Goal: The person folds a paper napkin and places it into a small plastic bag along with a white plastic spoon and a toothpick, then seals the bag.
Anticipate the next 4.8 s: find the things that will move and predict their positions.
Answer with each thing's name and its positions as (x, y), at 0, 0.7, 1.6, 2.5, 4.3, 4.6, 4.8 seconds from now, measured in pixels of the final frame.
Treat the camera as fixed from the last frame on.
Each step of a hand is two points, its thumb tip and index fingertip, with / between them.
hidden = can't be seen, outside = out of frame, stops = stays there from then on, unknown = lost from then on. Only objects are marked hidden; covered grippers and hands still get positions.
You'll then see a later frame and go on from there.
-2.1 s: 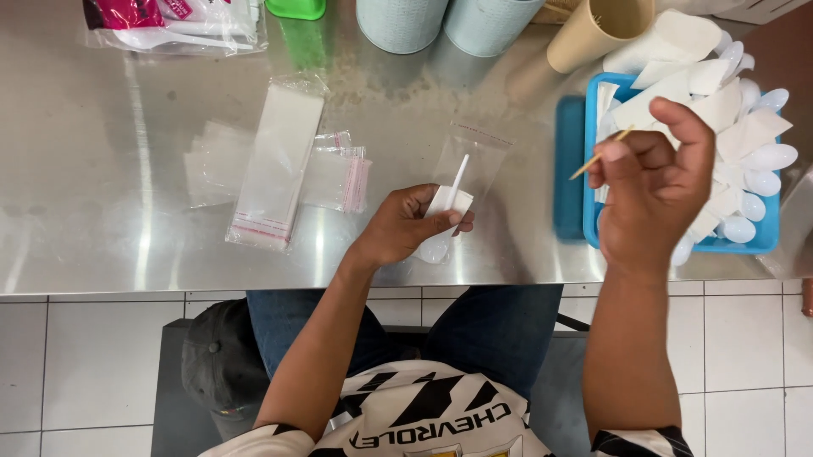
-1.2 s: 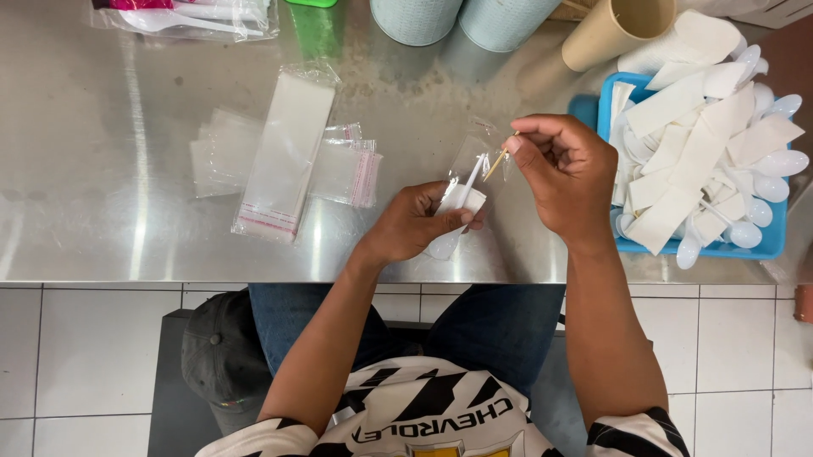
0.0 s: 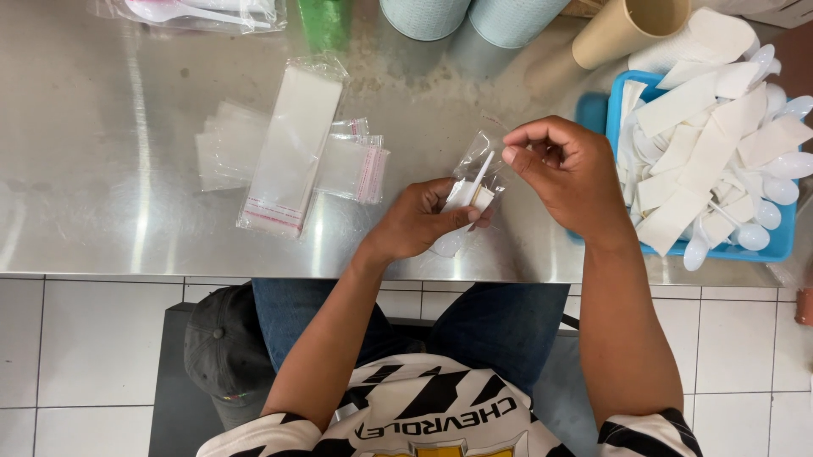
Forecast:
wooden toothpick: (478, 193) (477, 209) (476, 210) (476, 210) hidden hidden hidden
clear bag with spoon and napkin: (469, 197) (471, 208) (471, 210) (469, 215) hidden outside hidden
left hand: (482, 212)/(486, 203) (460, 151)/(472, 142) (486, 143)/(484, 140) (484, 147)/(491, 145) (428, 119)/(457, 120) (430, 121)/(457, 124) (441, 129)/(462, 129)
right hand: (508, 155)/(508, 145) (499, 155)/(496, 127) (510, 152)/(504, 146) (493, 156)/(495, 149) unknown

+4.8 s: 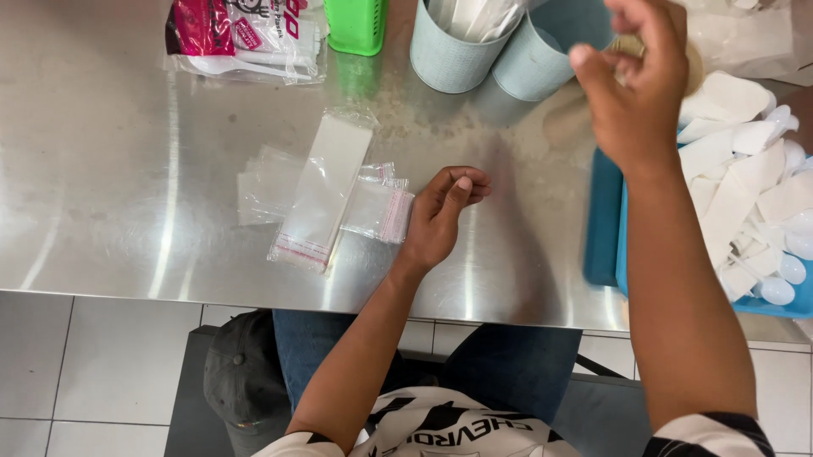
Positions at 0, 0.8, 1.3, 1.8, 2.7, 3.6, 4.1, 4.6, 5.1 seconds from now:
white paper napkin: (700, 156) (700, 156) (690, 160) (718, 178) (492, 213) (495, 219) (508, 212) (526, 213) (519, 206)
left hand: (463, 180)/(483, 179) (470, 181)/(483, 185) (471, 184)/(485, 189) (483, 189)/(489, 186) (504, 217)/(493, 215) (510, 233)/(494, 215) (499, 227)/(487, 204) (520, 257)/(490, 211) (469, 219)/(467, 202)
right hand: (584, 49)/(605, 8) (749, 175)/(743, 167) (699, 151)/(721, 153) (751, 177)/(774, 174) (501, 233)/(500, 220) (511, 217)/(504, 220) (525, 216)/(520, 221) (539, 215)/(537, 224) (540, 217)/(542, 226)

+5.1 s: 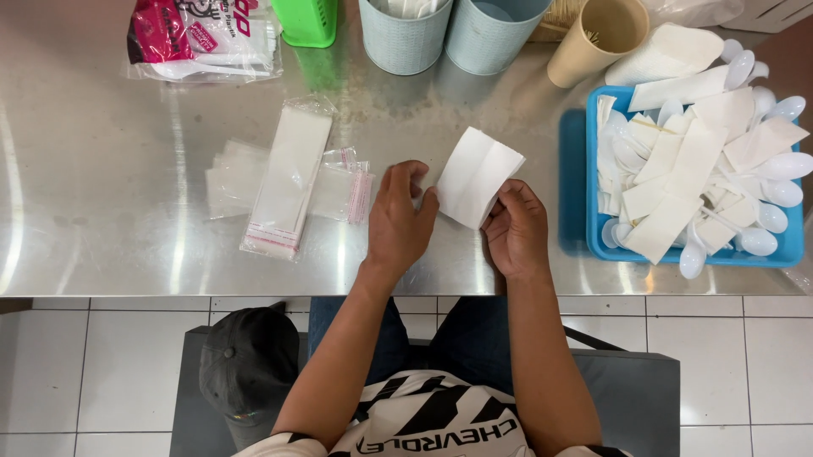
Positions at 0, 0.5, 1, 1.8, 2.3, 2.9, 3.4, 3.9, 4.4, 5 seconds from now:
white paper napkin: (478, 176) (475, 174) (464, 172) (443, 177) (424, 183) (448, 200) (459, 197) (470, 198) (438, 193) (427, 195)
left hand: (427, 193)/(423, 175) (466, 189)/(459, 183) (436, 183)/(435, 183) (403, 194)/(402, 181) (375, 185)/(393, 159) (395, 188)/(412, 179) (383, 186)/(402, 174) (399, 190)/(411, 176) (397, 187)/(412, 173) (409, 197)/(391, 159)
right hand: (499, 185)/(502, 193) (492, 183)/(491, 190) (491, 190)/(496, 193) (490, 197)/(508, 168) (492, 191)/(509, 168) (529, 199)/(541, 182) (526, 202)/(551, 178) (531, 192)/(557, 168) (456, 175)/(475, 142) (484, 183)/(485, 167)

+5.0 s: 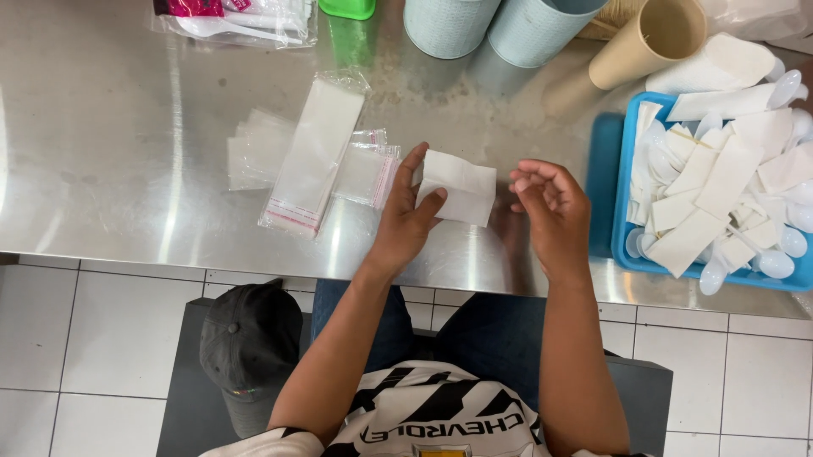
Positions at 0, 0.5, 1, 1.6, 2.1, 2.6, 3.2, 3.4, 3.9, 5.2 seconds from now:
white paper napkin: (457, 188) (466, 185) (471, 195) (482, 213) (483, 216) (493, 203) (501, 199) (504, 200) (475, 210) (556, 198)
small clear plastic bag: hidden hidden hidden hidden hidden (321, 137) (321, 133) (319, 114) (423, 176) (452, 196)
left hand: (441, 188)/(423, 147) (451, 193)/(461, 168) (465, 211)/(463, 178) (466, 213)/(468, 202) (460, 210)/(465, 202) (370, 216)/(368, 176) (323, 167)/(327, 161) (308, 152)/(308, 146) (442, 203)/(451, 204) (460, 189)/(454, 193)
right hand: (520, 181)/(521, 165) (498, 220)/(518, 178) (504, 210)/(509, 195) (519, 212)/(519, 205) (512, 213)/(508, 203) (525, 208)/(523, 198) (535, 207)/(532, 198) (535, 205)/(537, 187) (536, 207)/(488, 213) (561, 212)/(568, 207)

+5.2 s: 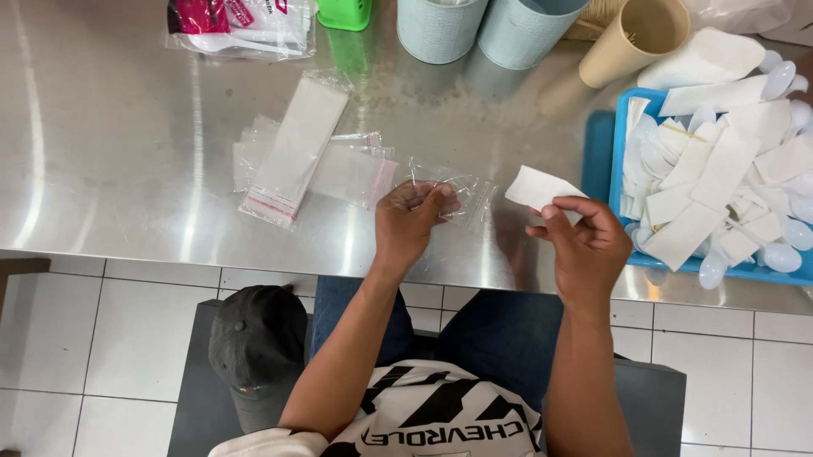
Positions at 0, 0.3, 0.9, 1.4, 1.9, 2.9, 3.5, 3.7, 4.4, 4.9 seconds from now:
white paper napkin: (544, 192) (518, 213) (506, 207) (489, 206) (485, 216) (475, 211) (462, 205) (460, 205) (448, 197) (444, 193)
small clear plastic bag: (445, 194) (435, 192) (434, 192) (432, 187) (428, 188) (434, 189) (440, 196) stops
left hand: (450, 186)/(446, 191) (455, 185)/(452, 192) (444, 180)/(447, 189) (440, 179)/(442, 185) (459, 199)/(455, 194) (416, 173)/(441, 166) (405, 170)/(436, 162) (409, 171)/(432, 159) (442, 189)/(441, 164) (444, 193)/(447, 172)
right hand: (548, 206)/(556, 200) (532, 231)/(544, 228) (513, 217)/(526, 217) (500, 220)/(511, 220) (492, 223)/(513, 172) (494, 220)/(498, 210) (498, 216)/(498, 210) (499, 219)/(499, 209) (482, 215)/(488, 213) (610, 195)/(608, 185)

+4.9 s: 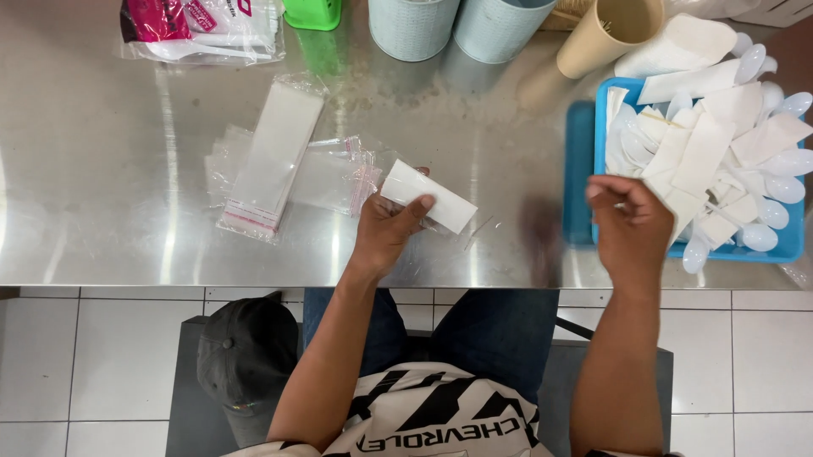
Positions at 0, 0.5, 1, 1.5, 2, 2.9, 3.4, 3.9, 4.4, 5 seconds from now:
white paper napkin: (428, 197) (428, 196) (427, 195) (419, 190) (418, 189) (411, 187) (410, 185) (488, 225) (447, 218) (447, 219)
small clear plastic bag: (429, 198) (428, 196) (427, 195) (421, 191) (421, 192) (415, 189) (417, 188) (485, 222) (453, 207) (453, 210)
white plastic spoon: hidden hidden (623, 160) (559, 208) (487, 221) (427, 190) (431, 188) (496, 216) (447, 203) (451, 205)
left hand: (428, 198)/(429, 175) (428, 198)/(429, 176) (428, 198)/(426, 175) (417, 190)/(412, 169) (422, 191)/(412, 169) (423, 189)/(419, 172) (415, 190)/(410, 173) (390, 196)/(442, 180) (458, 227)/(464, 221) (461, 225)/(465, 223)
right hand: (594, 189)/(591, 179) (629, 155)/(634, 149) (638, 178)/(639, 149) (572, 226)/(576, 206) (501, 232)/(501, 220) (477, 200)/(494, 199) (468, 208)/(502, 190) (522, 177)/(534, 135) (484, 173)/(503, 142) (477, 174)/(477, 147)

